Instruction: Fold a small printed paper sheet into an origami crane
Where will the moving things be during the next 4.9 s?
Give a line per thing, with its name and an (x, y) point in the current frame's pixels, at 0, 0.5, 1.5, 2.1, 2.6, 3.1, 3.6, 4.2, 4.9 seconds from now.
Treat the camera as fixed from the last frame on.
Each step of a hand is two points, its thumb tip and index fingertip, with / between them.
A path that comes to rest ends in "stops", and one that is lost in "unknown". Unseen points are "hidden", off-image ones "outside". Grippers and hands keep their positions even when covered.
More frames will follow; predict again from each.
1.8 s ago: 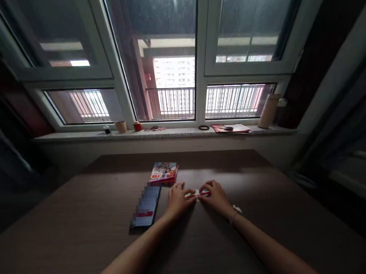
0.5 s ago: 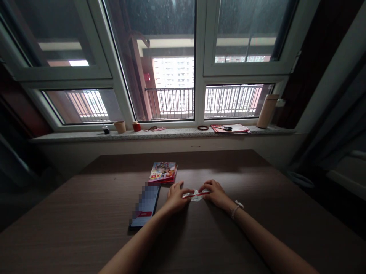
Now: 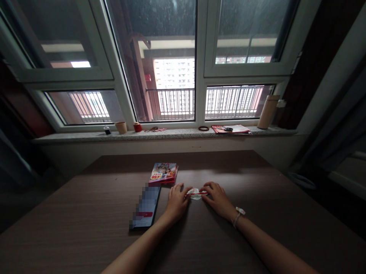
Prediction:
left hand: (189, 195)/(192, 188) (191, 197)/(194, 190) (189, 199)/(194, 192) (192, 199)/(194, 193) (191, 199)/(193, 196) (192, 198)/(192, 197) stops
right hand: (203, 195)/(199, 191) (203, 196)/(199, 193) (204, 196)/(196, 191) (203, 199)/(195, 195) (201, 199)/(194, 196) (198, 200)/(195, 199) (198, 200)/(196, 201) (200, 198)/(198, 199) (200, 195)/(200, 196)

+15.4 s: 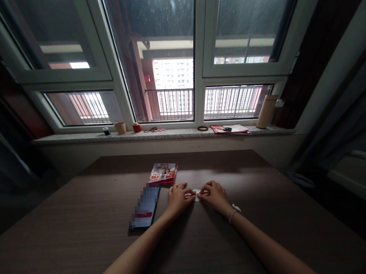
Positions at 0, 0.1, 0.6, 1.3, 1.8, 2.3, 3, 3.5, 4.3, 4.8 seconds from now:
right hand: (199, 195)/(201, 193) (199, 196)/(201, 193) (199, 196)/(200, 194) (204, 195)/(201, 192) (201, 194)/(200, 191) (204, 190)/(204, 191) (203, 196)/(201, 197) (202, 197)/(197, 195) stops

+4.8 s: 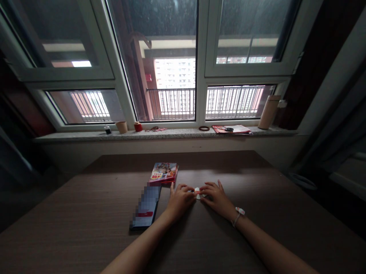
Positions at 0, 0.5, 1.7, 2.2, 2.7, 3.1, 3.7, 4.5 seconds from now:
right hand: (201, 199)/(198, 195) (201, 199)/(199, 196) (199, 193)/(201, 195) stops

